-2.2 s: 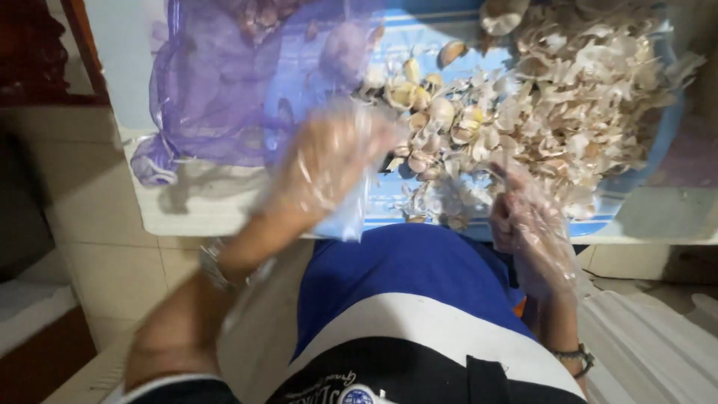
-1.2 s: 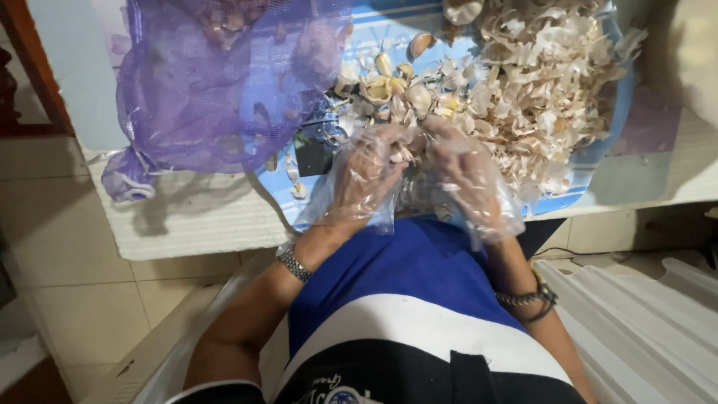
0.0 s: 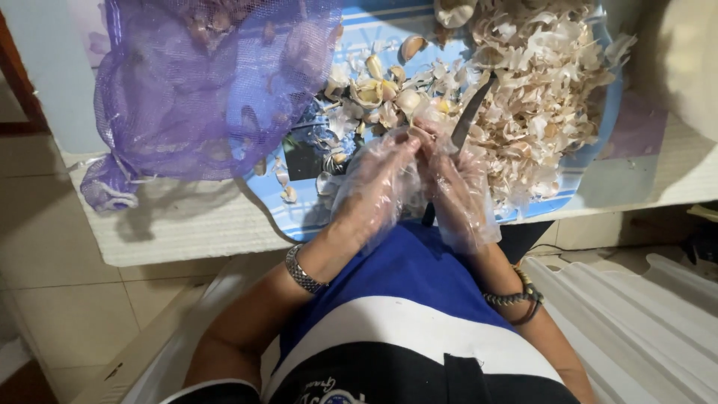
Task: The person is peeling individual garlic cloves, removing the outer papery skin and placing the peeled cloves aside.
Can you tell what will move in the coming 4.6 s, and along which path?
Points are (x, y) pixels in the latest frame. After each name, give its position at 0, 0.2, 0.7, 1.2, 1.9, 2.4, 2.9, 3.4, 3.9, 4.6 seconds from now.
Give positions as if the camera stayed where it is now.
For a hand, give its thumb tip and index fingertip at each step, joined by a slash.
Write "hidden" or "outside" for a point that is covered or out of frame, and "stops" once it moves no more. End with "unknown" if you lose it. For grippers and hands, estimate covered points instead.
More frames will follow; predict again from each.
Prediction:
small paring knife: (466, 119) (473, 130) (454, 137) (434, 151) (442, 181) (445, 172) (444, 186) (447, 177) (472, 174) (451, 193)
garlic clove: (418, 134) (402, 124) (405, 129) (418, 141) (430, 169) (437, 177) (433, 198) (435, 185) (432, 178) (439, 176)
left hand: (416, 141)/(421, 136) (405, 124)/(409, 116) (412, 134)/(414, 114) (404, 149)/(425, 132) (389, 177)/(423, 149) (434, 187)/(421, 157) (376, 199)/(405, 147) (431, 190)/(433, 157) (434, 181)/(442, 156) (429, 166)/(441, 158)
right hand: (426, 142)/(414, 128) (447, 150)/(422, 125) (452, 150)/(436, 146) (445, 175)/(436, 138) (444, 198)/(440, 162) (453, 192)/(435, 167) (457, 209)/(441, 196) (454, 202)/(445, 197) (477, 198)/(465, 159) (450, 205)/(442, 167)

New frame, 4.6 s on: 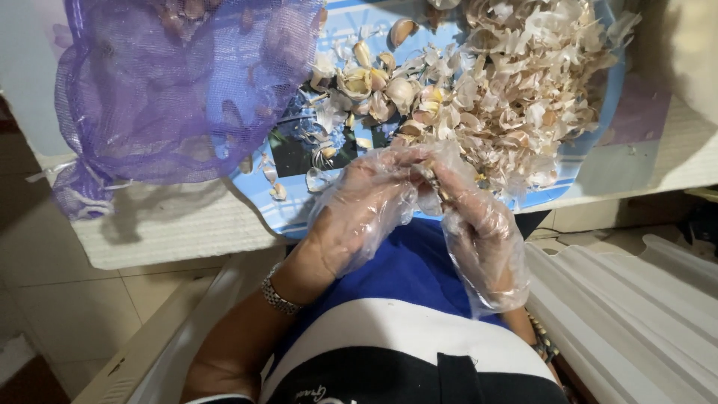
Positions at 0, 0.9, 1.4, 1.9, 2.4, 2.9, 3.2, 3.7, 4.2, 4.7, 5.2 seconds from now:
small paring knife: (438, 189) (460, 184) (450, 185) (428, 165) (463, 161) (445, 194) (449, 187) (462, 160) (460, 179) (451, 156) (442, 150)
garlic clove: (424, 173) (421, 191) (427, 154) (413, 155) (423, 173) (438, 167) (436, 169) (442, 179) (441, 156) (441, 132) (441, 116)
left hand: (413, 163)/(426, 153) (426, 192)/(441, 154) (313, 166)/(431, 135) (421, 162)/(431, 126) (395, 169)/(426, 136) (431, 184)/(438, 143) (438, 184)/(440, 150) (443, 187)/(444, 154) (436, 170)/(437, 139) (440, 132)/(437, 122) (445, 106)/(453, 104)
right hand: (437, 201)/(428, 161) (460, 206)/(458, 175) (452, 210)/(456, 148) (439, 200)/(435, 160) (472, 184)/(451, 166) (454, 214)/(448, 166) (450, 208)/(448, 168) (478, 188)/(468, 154) (490, 186)/(460, 167) (452, 174)/(448, 147) (447, 179)/(445, 155)

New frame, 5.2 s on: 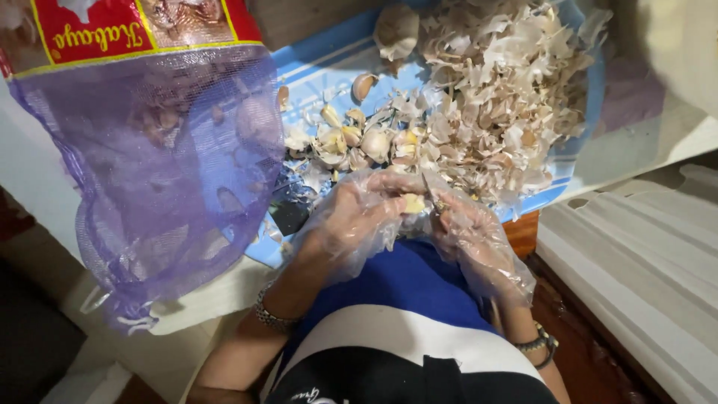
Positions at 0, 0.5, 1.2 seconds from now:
small paring knife: (430, 194) (426, 181) (441, 248)
garlic clove: (413, 204) (396, 223) (430, 232)
left hand: (414, 197)/(423, 186) (388, 229)/(397, 181) (425, 248)/(428, 217)
right hand: (439, 224)/(434, 197) (439, 214)/(434, 185) (451, 273)/(432, 220)

